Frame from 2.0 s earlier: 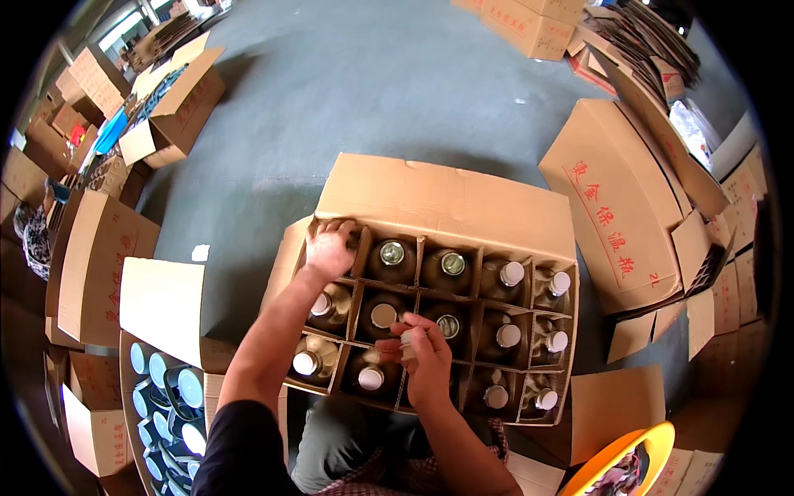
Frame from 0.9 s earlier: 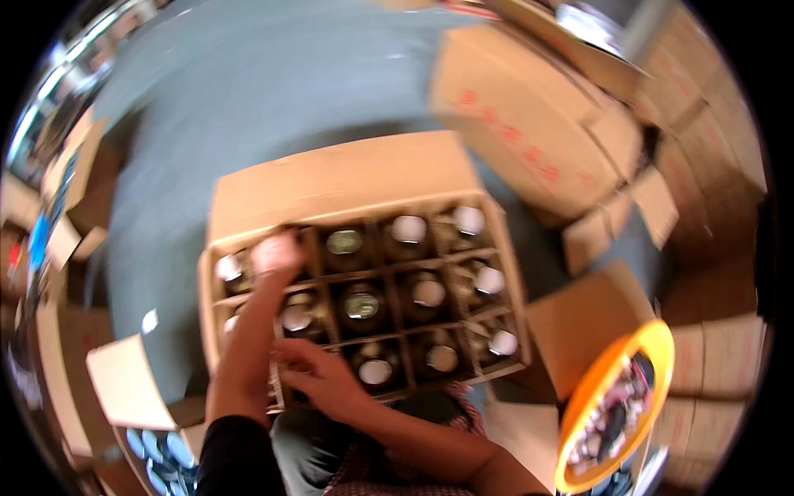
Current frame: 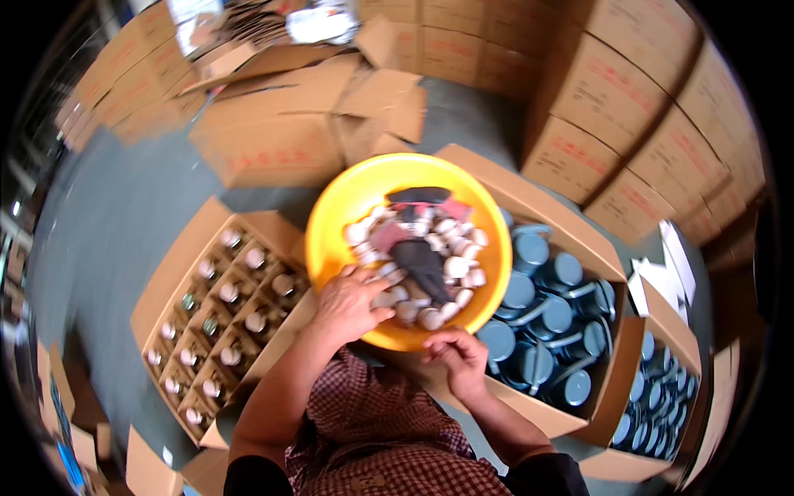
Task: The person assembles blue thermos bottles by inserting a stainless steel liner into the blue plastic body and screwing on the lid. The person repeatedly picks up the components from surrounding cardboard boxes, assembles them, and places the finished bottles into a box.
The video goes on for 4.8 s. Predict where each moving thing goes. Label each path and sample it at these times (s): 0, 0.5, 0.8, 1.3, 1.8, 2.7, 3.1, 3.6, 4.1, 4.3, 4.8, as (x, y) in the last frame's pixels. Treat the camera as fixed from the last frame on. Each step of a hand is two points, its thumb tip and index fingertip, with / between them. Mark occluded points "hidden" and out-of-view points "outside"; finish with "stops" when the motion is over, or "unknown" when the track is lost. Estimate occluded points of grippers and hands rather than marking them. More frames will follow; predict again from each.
yellow plastic basin of stoppers: (408, 250) (418, 250) (443, 257) (621, 334) (645, 341) stops
small white stopper: hidden (373, 291) (336, 330) (308, 341) (305, 369) (202, 292) (205, 290) (209, 288) (215, 290) (214, 294) (186, 298)
small white stopper: hidden (355, 294) (326, 317) (298, 361) (295, 389) (232, 317) hidden hidden hidden hidden hidden
left hand: (386, 311)/(383, 285) (374, 302)/(367, 287) (325, 327)/(331, 303) (290, 335)/(307, 330) (287, 363)/(306, 361) (238, 322)/(234, 325) (237, 310)/(236, 309) (250, 302)/(251, 303) (247, 305)/(248, 306) (243, 306)/(245, 306) (232, 312)/(229, 313)
right hand: (435, 344)/(428, 342) (447, 308)/(435, 306) (456, 324)/(449, 316) (593, 367)/(589, 358) (393, 352)/(390, 326) (204, 303)/(203, 287) (196, 306)/(203, 294) (195, 288)/(204, 291) (201, 286)/(201, 289) (199, 290)/(200, 292) (204, 306)/(201, 303)

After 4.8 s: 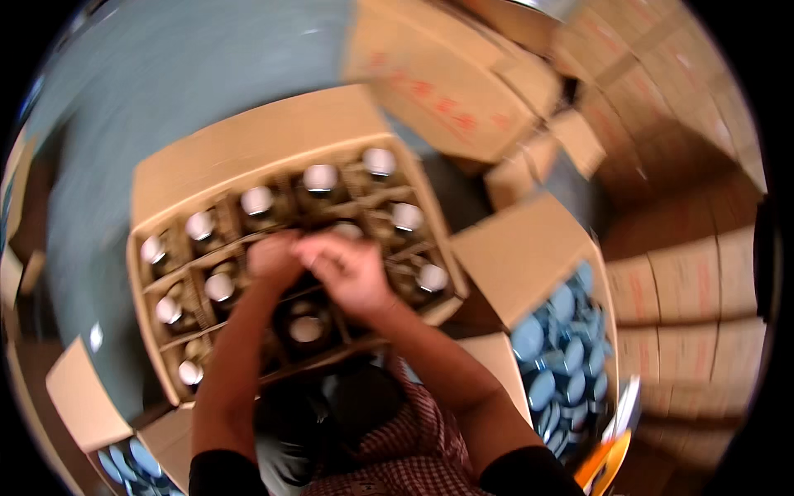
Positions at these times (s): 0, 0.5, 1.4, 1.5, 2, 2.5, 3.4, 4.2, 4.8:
blue plastic thermos body: hidden (530, 347) (630, 460) (624, 440) (274, 418) (350, 396) outside outside outside
grey round screw-on base lid: hidden hidden (568, 451) (532, 424) (122, 370) (329, 326) outside (229, 329) (98, 372)
silver thermos liner: (367, 309) (367, 309) (367, 309) (367, 309) (367, 309) hidden hidden (367, 297) outside
left hand: (308, 252)/(298, 246) (292, 383)/(291, 366) (344, 450)/(349, 440) (365, 455)/(373, 447) (182, 434)/(188, 416) (295, 392)/(309, 394) (276, 438)/(276, 409) (184, 350)/(215, 313) (150, 331)/(229, 279)
right hand: (311, 256)/(306, 247) (528, 381)/(546, 357) (684, 473)/(683, 468) unknown

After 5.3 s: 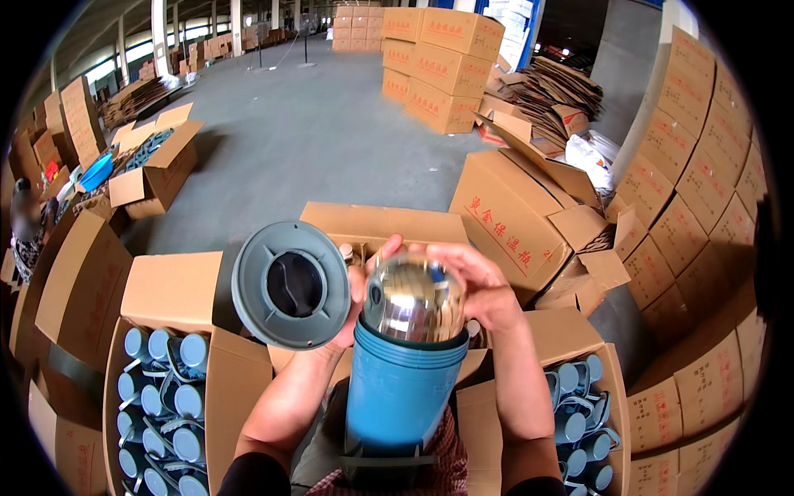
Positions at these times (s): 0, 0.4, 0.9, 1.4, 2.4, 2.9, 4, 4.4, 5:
blue plastic thermos body: (399, 397) (399, 397) (405, 392) (410, 406) (387, 397) (382, 384) (394, 395) (405, 397) (356, 397)
grey round screw-on base lid: (292, 285) (343, 254) (418, 318) (423, 336) (398, 327) (393, 323) (416, 335) (421, 340) (335, 304)
silver thermos liner: (413, 298) (409, 345) hidden hidden hidden hidden hidden hidden hidden
left hand: (323, 280)/(356, 290) (306, 253)/(325, 242) (389, 342)/(398, 310) (396, 401)/(407, 338) (387, 365)/(380, 331) (381, 346)/(375, 336) (398, 361)/(405, 340) (361, 310)/(378, 297) (309, 382)/(324, 378)
right hand: (464, 305)/(432, 248) (424, 343)/(424, 331) (479, 281)/(450, 278) (494, 342)/(467, 330) (457, 305)/(435, 327) (463, 303)/(403, 297) (438, 311)/(407, 314) (443, 309)/(422, 311) (436, 477)/(428, 466)

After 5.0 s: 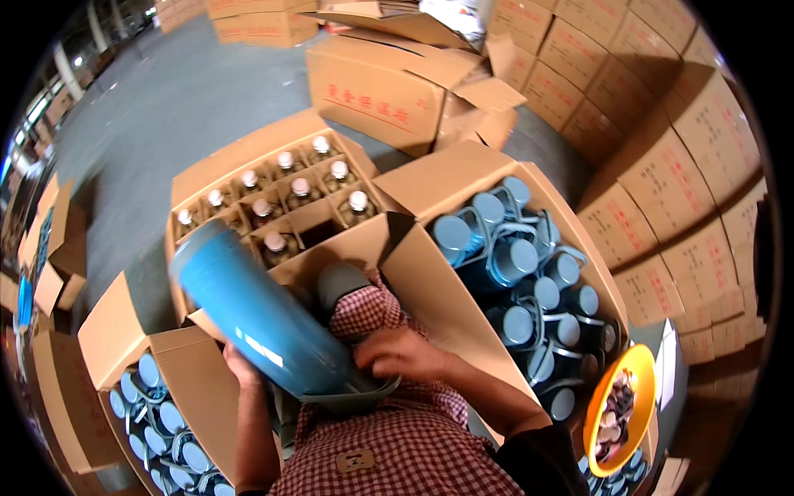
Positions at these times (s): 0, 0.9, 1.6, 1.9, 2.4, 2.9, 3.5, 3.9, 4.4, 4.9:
blue plastic thermos body: (273, 322) (566, 314) (486, 284) (486, 284) (486, 284) (486, 284) (486, 284) hidden hidden hidden
grey round screw-on base lid: (201, 247) (496, 282) hidden hidden hidden hidden hidden hidden hidden hidden
blue plastic thermos body: hidden hidden hidden hidden hidden (538, 230) (570, 254) (317, 243) (290, 296) (308, 304)
grey round screw-on base lid: hidden hidden hidden hidden hidden hidden hidden (203, 245) (253, 208) (250, 211)
left hand: (234, 333)/(246, 321) (355, 298)/(365, 299) (327, 308)/(336, 309) (328, 307)/(336, 310) (325, 306)/(333, 308) (318, 313)/(324, 315) (325, 302)/(333, 305) (289, 251)/(302, 239) (254, 278)/(263, 270) (315, 285)/(320, 281)
right hand: (374, 369)/(363, 359) (643, 334)/(642, 336) (519, 291)/(511, 286) (529, 321)/(543, 320) (524, 335)/(534, 329) (520, 258)/(517, 220) (637, 235)/(642, 230) (538, 255)/(529, 251) (400, 369)/(392, 381) (235, 207)/(235, 192)

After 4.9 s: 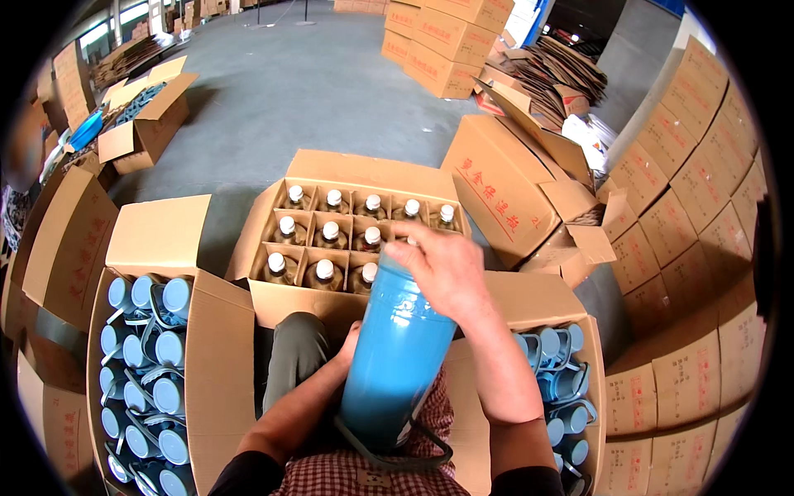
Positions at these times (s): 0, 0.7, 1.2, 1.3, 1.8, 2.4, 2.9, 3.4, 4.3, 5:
blue plastic thermos body: (397, 353) (356, 286) (368, 281) (368, 281) (368, 281) (368, 281) (368, 281) (380, 306) (369, 308) (390, 323)
grey round screw-on base lid: (416, 258) (356, 254) (340, 229) (353, 241) (360, 205) (267, 223) (320, 185) (385, 250) (388, 248) (399, 245)
silver thermos liner: (452, 288) (452, 288) (451, 288) (451, 287) (409, 209) (403, 188) (377, 274) hidden hidden hidden
left hand: (384, 331)/(389, 330) (314, 255)/(342, 232) (304, 207)/(334, 207) (325, 227)/(348, 228) (358, 217)/(390, 220) (324, 207)/(340, 226) (283, 177)/(292, 166) (349, 290)/(377, 235) (374, 274)/(375, 255) (420, 289)/(417, 260)
right hand: (408, 247)/(407, 231) (378, 217)/(353, 214) (448, 297)/(449, 277) (450, 298)/(449, 279) (422, 217)/(402, 170) (465, 183)/(444, 152) (405, 279)/(378, 255) (455, 241)/(416, 241) (399, 268)/(416, 255) (469, 229)/(410, 207)

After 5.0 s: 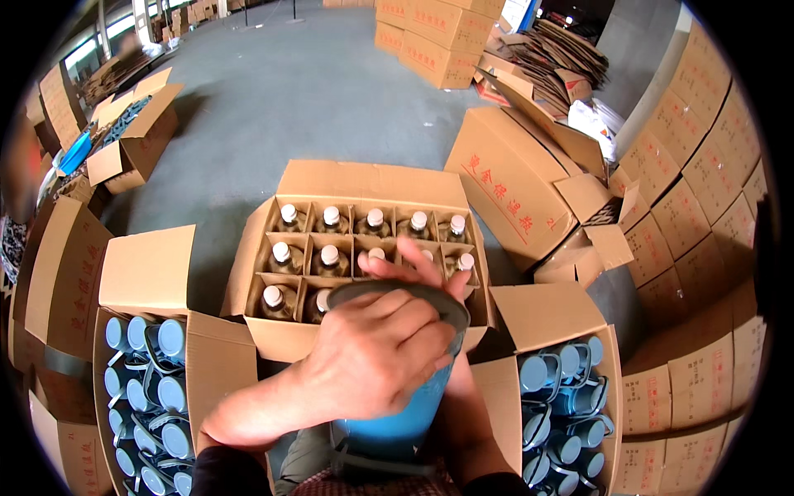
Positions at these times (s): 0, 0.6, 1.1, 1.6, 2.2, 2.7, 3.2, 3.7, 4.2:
blue plastic thermos body: (397, 409) (382, 394) (384, 396) (382, 401) (406, 444) (430, 433) (359, 368) (439, 396) (589, 463)
grey round screw-on base lid: (403, 304) (394, 325) (416, 327) (429, 319) (426, 443) (475, 410) (358, 289) (422, 296) (563, 404)
left hand: (431, 366)/(426, 332) (377, 355)/(369, 330) (398, 349)/(395, 335) (415, 355)/(411, 338) (413, 355)/(433, 359) (394, 373)/(406, 376) (309, 362)/(328, 365) (386, 366)/(403, 357) (451, 400)/(457, 405)
right hand: (488, 273)/(414, 244) (506, 312)/(418, 275) (498, 288)/(401, 277) (490, 306)/(408, 314) (451, 443)/(422, 440) (468, 409)/(495, 389) (443, 464)/(446, 420) outside outside

